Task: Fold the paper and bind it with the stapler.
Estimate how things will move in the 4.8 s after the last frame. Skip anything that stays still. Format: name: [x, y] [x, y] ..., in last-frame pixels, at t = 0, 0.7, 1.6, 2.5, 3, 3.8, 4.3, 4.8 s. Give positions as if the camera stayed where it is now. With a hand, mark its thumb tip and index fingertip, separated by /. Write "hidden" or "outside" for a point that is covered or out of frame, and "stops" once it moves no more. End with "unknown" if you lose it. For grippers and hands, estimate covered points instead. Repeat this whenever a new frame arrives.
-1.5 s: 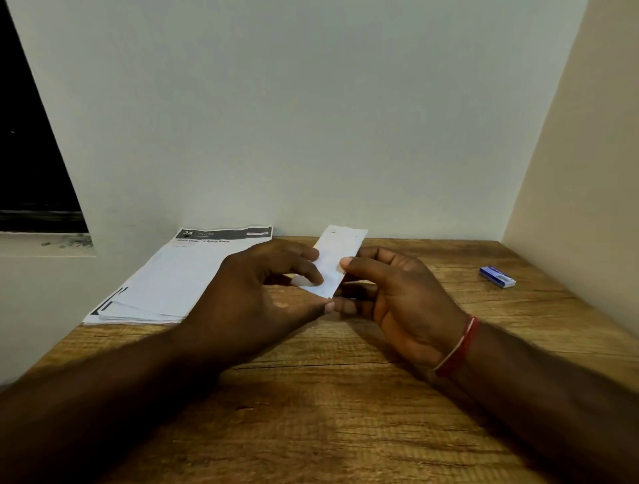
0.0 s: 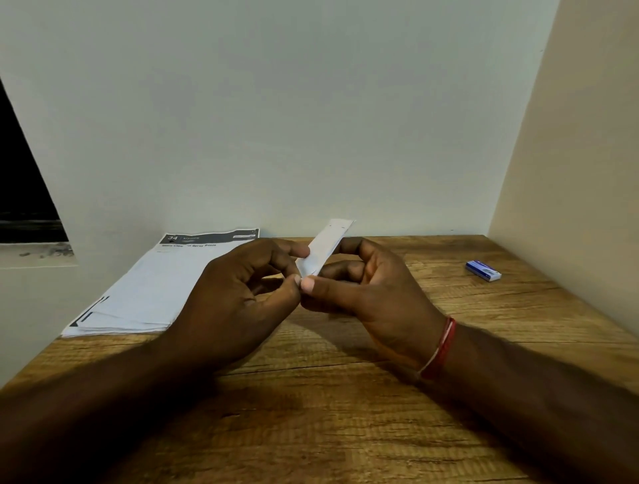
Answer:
small folded white paper: [323, 248] [327, 259] [314, 273] [317, 277] [325, 301] [313, 282] [303, 264] [203, 267]
left hand: [294, 280]/[296, 285] [297, 288]/[299, 290] [282, 267]/[286, 279] [274, 258]/[288, 268] [290, 275]/[291, 284] [278, 261]/[278, 277] [281, 270]/[282, 260] [200, 274]/[206, 266]
right hand: [305, 284]/[319, 252] [339, 270]/[348, 212] [348, 260]/[340, 261] [342, 259]/[343, 268] [316, 279]/[323, 283] [343, 258]/[340, 265] [342, 264]/[340, 258] [344, 278]/[350, 267]

